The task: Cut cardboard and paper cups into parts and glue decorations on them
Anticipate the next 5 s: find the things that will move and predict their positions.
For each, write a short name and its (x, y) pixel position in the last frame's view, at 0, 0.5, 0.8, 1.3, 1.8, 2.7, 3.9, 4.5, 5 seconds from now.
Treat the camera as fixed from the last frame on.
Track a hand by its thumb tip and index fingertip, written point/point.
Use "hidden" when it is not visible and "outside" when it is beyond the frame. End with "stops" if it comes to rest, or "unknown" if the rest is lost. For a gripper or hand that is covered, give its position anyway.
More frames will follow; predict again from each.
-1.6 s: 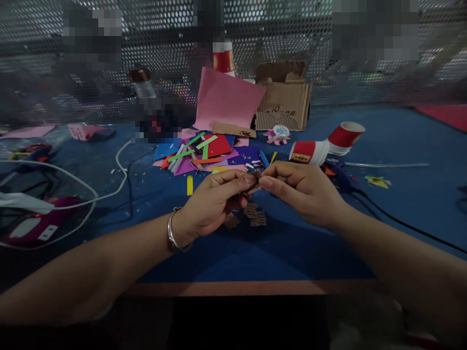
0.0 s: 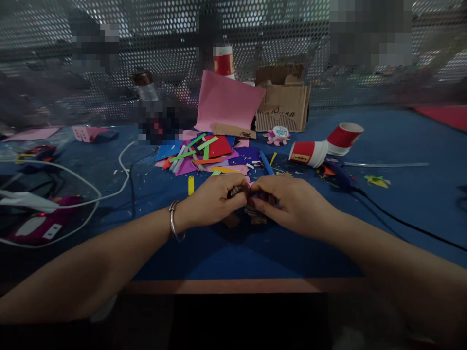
red and white paper cup: (223, 61) (223, 61) (223, 61) (223, 61) (223, 61) (223, 61) (228, 61) (225, 51) (199, 16)
red and white paper cup: hidden hidden hidden hidden hidden hidden hidden (227, 70) (214, 24)
small brown cardboard piece: (247, 193) (257, 195) (257, 192) (221, 163) (227, 182) (232, 193) stops
left hand: (243, 194)/(242, 199) (271, 198)/(253, 204) (261, 191)/(250, 200) (225, 154)/(225, 164) (235, 175)/(234, 176) (207, 160)/(210, 160) (234, 71)/(235, 47) (226, 44)/(218, 33) outside/(204, 17)
right hand: (252, 199)/(253, 199) (254, 201)/(271, 214) (256, 195)/(267, 211) (264, 183)/(268, 198) (247, 215)/(245, 218) (280, 170)/(284, 174) (272, 175)/(280, 184) (270, 175)/(277, 184) (269, 175)/(275, 183)

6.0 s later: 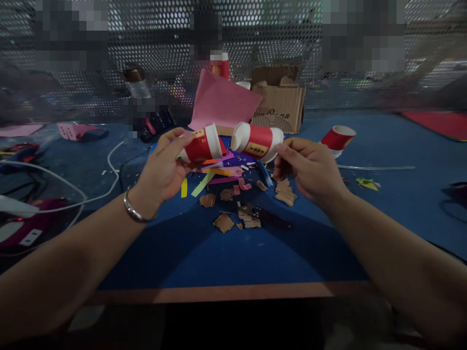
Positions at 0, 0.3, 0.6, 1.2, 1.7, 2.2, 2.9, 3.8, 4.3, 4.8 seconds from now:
red and white paper cup: (202, 145) (242, 171) (246, 194) (238, 199) (239, 198) (249, 199) (231, 163) (219, 161) (223, 162) (234, 172)
red and white paper cup: (257, 142) (247, 141) (239, 147) (226, 156) stops
dark scissors: (267, 217) (267, 217) (267, 217) (267, 217) (267, 217) (267, 217) (267, 217) (261, 213) (267, 192) (273, 174)
left hand: (195, 133)/(187, 132) (229, 167)/(225, 148) (248, 170)/(231, 138) (233, 164)/(228, 151) (232, 186)/(232, 177) (235, 172)/(232, 175) (223, 160)/(226, 153) (208, 158)/(207, 151) (221, 164)/(220, 155) (241, 190)/(227, 163)
right hand: (273, 144)/(279, 161) (261, 150)/(268, 161) (253, 156)/(257, 168) (254, 161)/(253, 163) (264, 167)/(261, 169) (253, 172)/(251, 183) (278, 146)/(279, 156) (265, 218)/(270, 217) (268, 204)/(272, 206) (272, 172)/(272, 172)

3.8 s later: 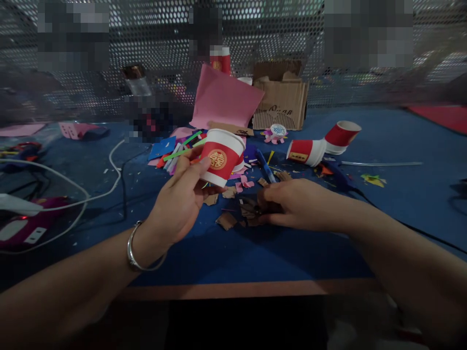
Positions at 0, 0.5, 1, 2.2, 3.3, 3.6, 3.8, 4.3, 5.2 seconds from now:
red and white paper cup: (220, 157) (225, 159) (236, 169) (232, 173) (246, 189) (240, 191) (244, 205) (229, 184) (223, 173)
dark scissors: (264, 210) (270, 189) (276, 170) (287, 164) (275, 157) (275, 163) (258, 182) (273, 168) (253, 188)
left hand: (210, 154)/(209, 147) (223, 161)/(222, 152) (243, 186)/(229, 160) (242, 202)/(228, 142) (235, 184)/(249, 165) (226, 155)/(252, 176) (233, 164)/(252, 193) (248, 204)/(240, 176) (234, 179)/(222, 167)
right hand: (268, 215)/(273, 214) (271, 201)/(275, 203) (276, 169)/(276, 168) (283, 155)/(286, 160) (261, 164)/(269, 171) (254, 177)/(264, 170) (245, 210)/(252, 178) (263, 173)/(261, 170) (244, 195)/(252, 196)

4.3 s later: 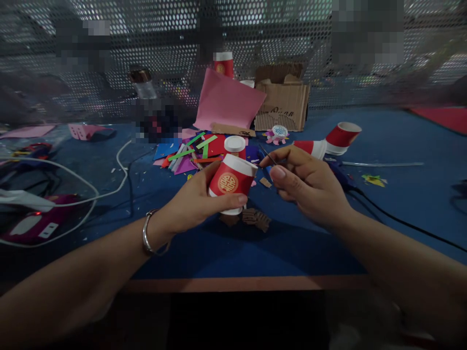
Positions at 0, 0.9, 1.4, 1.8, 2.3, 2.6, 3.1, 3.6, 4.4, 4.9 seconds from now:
red and white paper cup: (232, 183) (226, 172) (229, 177) (244, 173) (247, 174) (236, 160) (231, 154) (233, 149) (237, 157) (246, 162)
dark scissors: (274, 162) (256, 181) (262, 178) (284, 161) (286, 155) (282, 160) (248, 186) (250, 183) (250, 186) (255, 189)
left hand: (251, 200)/(242, 174) (237, 177)/(225, 166) (246, 186)/(228, 164) (252, 199)/(234, 160) (246, 177)/(254, 176) (249, 183)/(238, 157) (242, 179)/(222, 133) (241, 178)/(228, 150) (243, 188)/(235, 154) (252, 192)/(243, 157)
right hand: (264, 170)/(263, 168) (247, 191)/(254, 193) (256, 182)/(257, 186) (265, 161)/(273, 163) (262, 172)/(272, 169) (271, 164)/(271, 165) (249, 187)/(252, 201) (253, 182)/(258, 202) (248, 184)/(251, 202) (249, 174)/(258, 198)

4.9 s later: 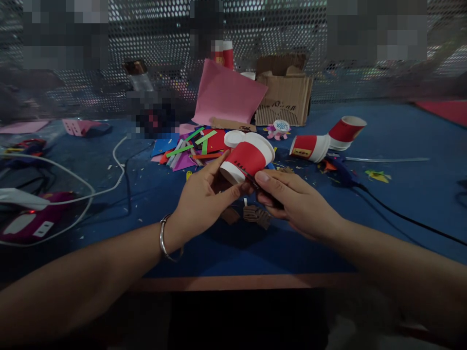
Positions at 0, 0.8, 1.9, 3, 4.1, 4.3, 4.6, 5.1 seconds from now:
red and white paper cup: (247, 158) (251, 158) (252, 153) (262, 145) (254, 142) (254, 145) (260, 148) (265, 146)
dark scissors: (257, 186) (255, 188) (254, 181) (259, 177) (253, 178) (253, 178) (254, 178) (259, 175)
left hand: (253, 189)/(244, 153) (256, 190)/(244, 147) (245, 175)/(242, 145) (245, 168)/(247, 144) (243, 169)/(230, 148) (242, 169)/(231, 149) (248, 174)/(236, 154) (246, 170)/(235, 151)
right hand: (251, 170)/(260, 196) (249, 178)/(261, 199) (254, 179)/(265, 204) (259, 172)/(263, 198) (254, 175)/(258, 199) (253, 175)/(260, 199) (256, 174)/(256, 198) (259, 174)/(260, 196)

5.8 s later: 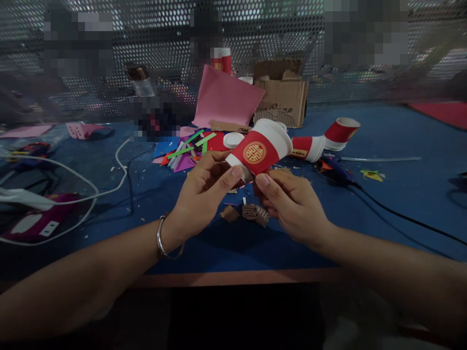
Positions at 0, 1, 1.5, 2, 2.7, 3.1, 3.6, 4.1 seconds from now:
left hand: (241, 167)/(237, 158) (246, 184)/(238, 157) (248, 181)/(236, 148) (246, 170)/(243, 158) (253, 185)/(244, 162) (250, 191)/(243, 155) (247, 174)/(243, 154) (254, 181)/(247, 158)

